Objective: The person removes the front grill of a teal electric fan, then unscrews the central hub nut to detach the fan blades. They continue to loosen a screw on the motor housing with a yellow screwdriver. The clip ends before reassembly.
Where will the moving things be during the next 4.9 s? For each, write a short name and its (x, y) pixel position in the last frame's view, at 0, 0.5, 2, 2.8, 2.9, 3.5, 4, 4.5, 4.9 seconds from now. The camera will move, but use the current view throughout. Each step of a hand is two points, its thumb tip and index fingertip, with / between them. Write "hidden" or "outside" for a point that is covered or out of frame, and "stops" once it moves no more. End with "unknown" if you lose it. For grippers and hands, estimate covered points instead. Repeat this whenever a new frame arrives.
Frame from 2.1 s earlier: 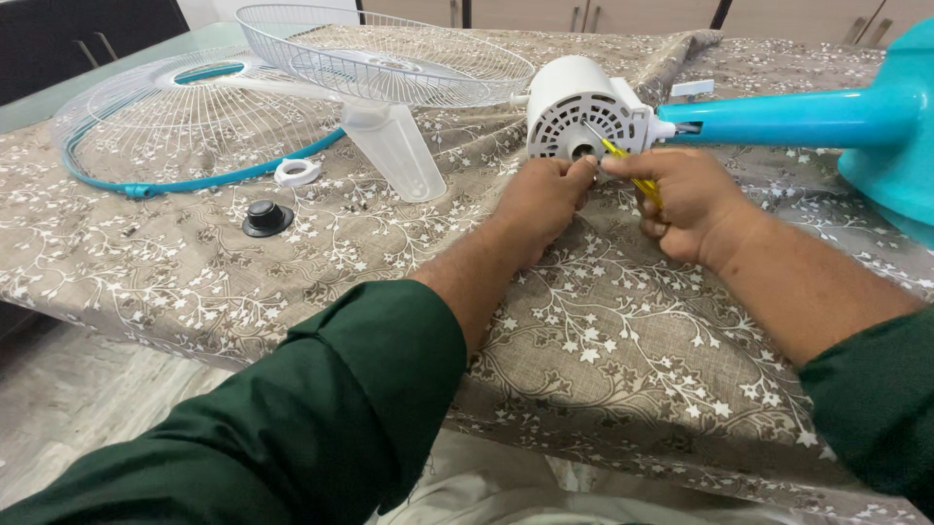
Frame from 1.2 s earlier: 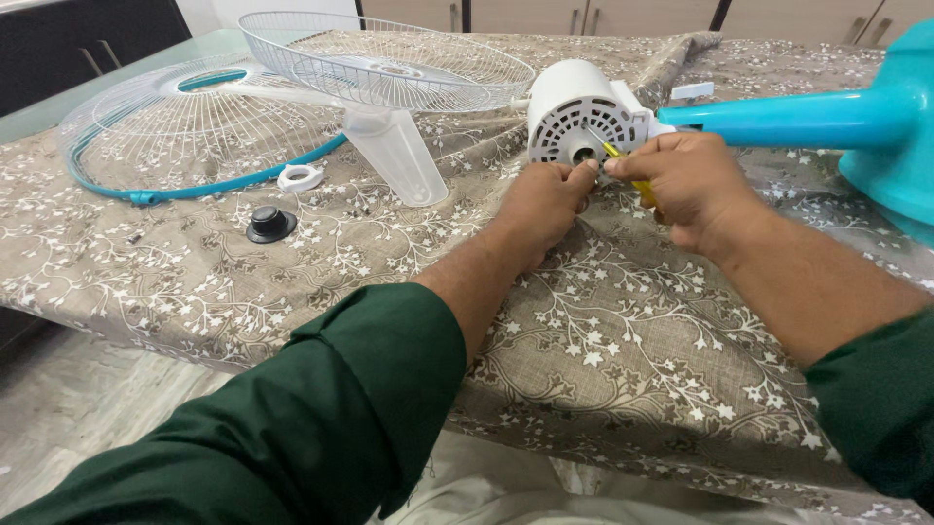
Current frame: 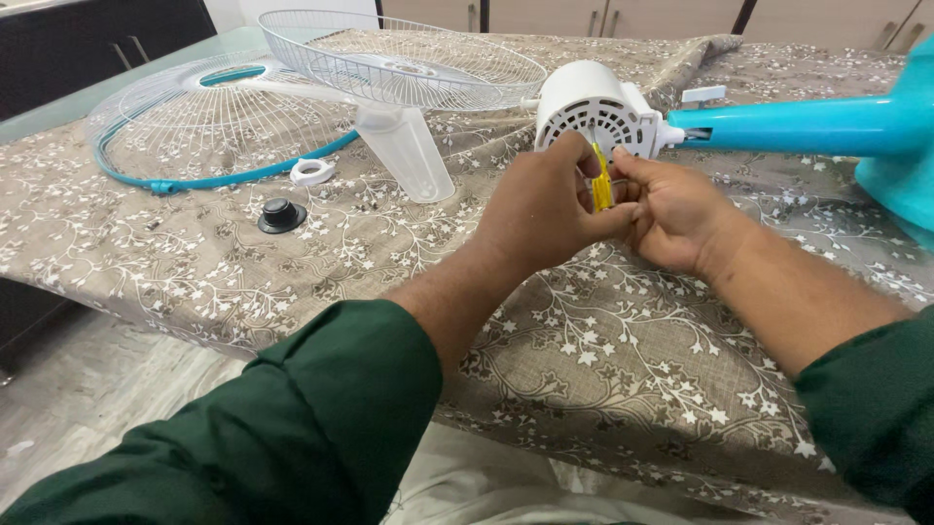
yellow screwdriver: (600, 175) (585, 160) (581, 167) (568, 165) (569, 168) (569, 165) (593, 159) (595, 164) (601, 165)
left hand: (635, 213)/(587, 171) (604, 176)/(565, 203) (592, 197)/(549, 205) (580, 185)/(542, 206) (582, 188)/(542, 207) (582, 182)/(544, 208) (591, 148)/(604, 184) (590, 157)/(608, 188) (591, 152)/(626, 196)
right hand: (621, 146)/(594, 170) (597, 165)/(592, 185) (602, 164)/(577, 180) (602, 171)/(586, 185) (603, 170)/(586, 184) (603, 169)/(589, 184) (606, 173)/(612, 188) (624, 147)/(617, 185) (609, 135)/(608, 176)

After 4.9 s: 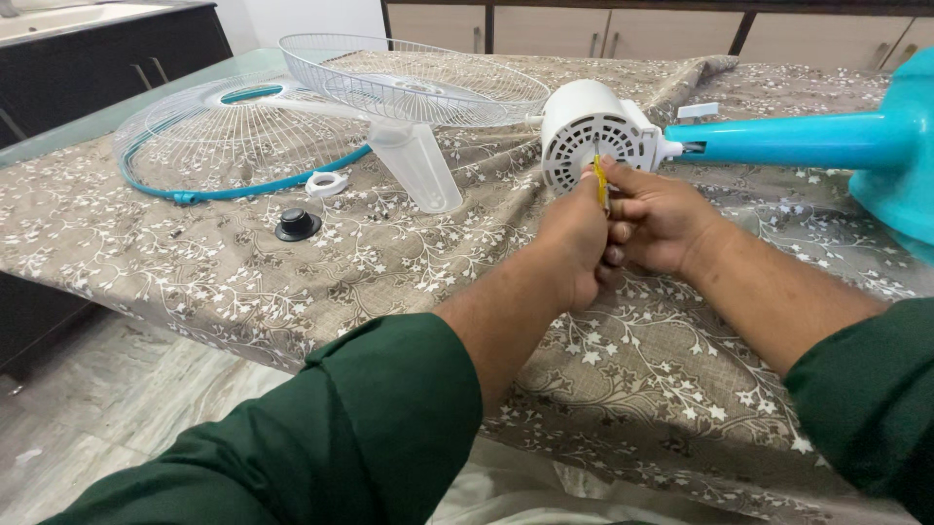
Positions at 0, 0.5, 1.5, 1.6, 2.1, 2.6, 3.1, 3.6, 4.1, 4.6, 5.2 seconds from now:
yellow screwdriver: (601, 181) (598, 171) (621, 184) (624, 186) (611, 171) (605, 172) stops
left hand: (592, 169)/(625, 210) (619, 172)/(585, 210) (610, 172)/(635, 185) (608, 173)/(621, 195) (630, 159)/(614, 216) (629, 176)/(609, 215) (626, 173)/(608, 210) (608, 168)/(625, 195) (589, 171)/(622, 174) (597, 165)/(631, 175) (619, 171)/(619, 200)
right hand: (608, 153)/(608, 190) (611, 155)/(600, 182) (623, 151)/(595, 178) (628, 153)/(599, 178) (626, 153)/(603, 183) (622, 157)/(592, 183) (618, 159)/(590, 180) (613, 181)/(623, 195) (632, 160)/(623, 185) (615, 149)/(605, 177) (626, 153)/(598, 175)

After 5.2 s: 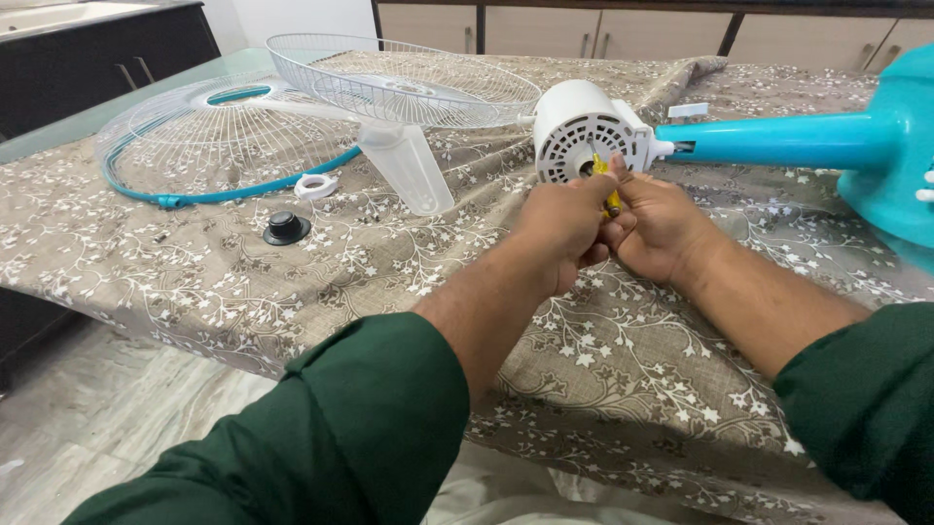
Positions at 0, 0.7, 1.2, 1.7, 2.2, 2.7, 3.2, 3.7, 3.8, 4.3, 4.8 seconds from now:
yellow screwdriver: (604, 178) (620, 183) (597, 161) (601, 161) (608, 176) (615, 192) (644, 180) (627, 184) stops
left hand: (616, 170)/(616, 199) (607, 172)/(631, 200) (603, 181)/(627, 200) (606, 164)/(606, 177) (604, 156)/(590, 209) (605, 170)/(610, 221) (602, 179)/(619, 189) (599, 181)/(605, 195) (600, 181)/(606, 194) stops
right hand: (623, 152)/(594, 175) (617, 162)/(611, 186) (593, 157)/(603, 185) (611, 157)/(607, 175) (592, 152)/(587, 169) (619, 162)/(609, 182) (646, 152)/(620, 175) (617, 158)/(617, 171) (616, 159)/(616, 171) (624, 161)/(619, 178) (626, 159)/(618, 176)

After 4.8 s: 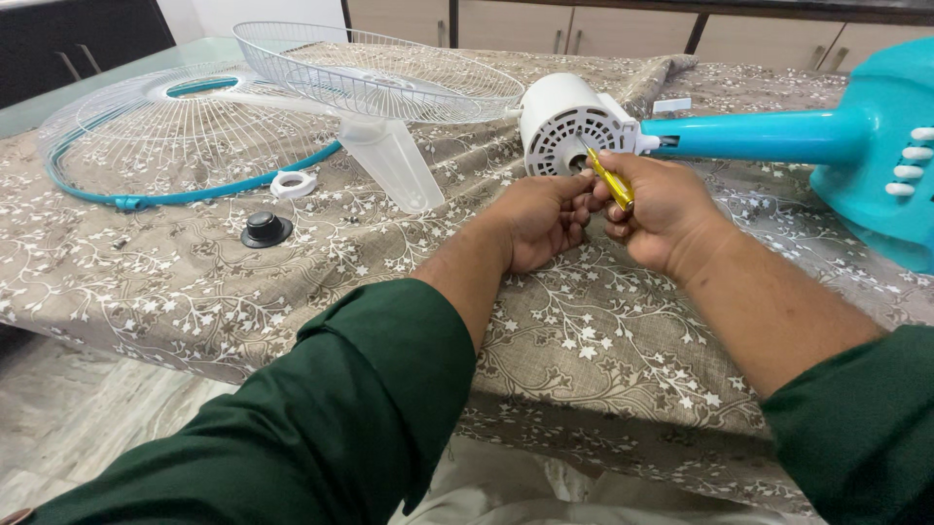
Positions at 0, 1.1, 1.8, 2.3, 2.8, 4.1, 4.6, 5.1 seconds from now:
yellow screwdriver: (610, 178) (621, 171) (598, 157) (605, 184) (608, 166) (601, 154) (612, 162) (615, 153)
right hand: (607, 155)/(599, 172) (613, 146)/(617, 160) (588, 163)/(608, 166) (609, 171)/(593, 168) (613, 152)/(611, 156) (613, 151)/(629, 153) (621, 150)/(622, 156) (608, 160)/(645, 126)

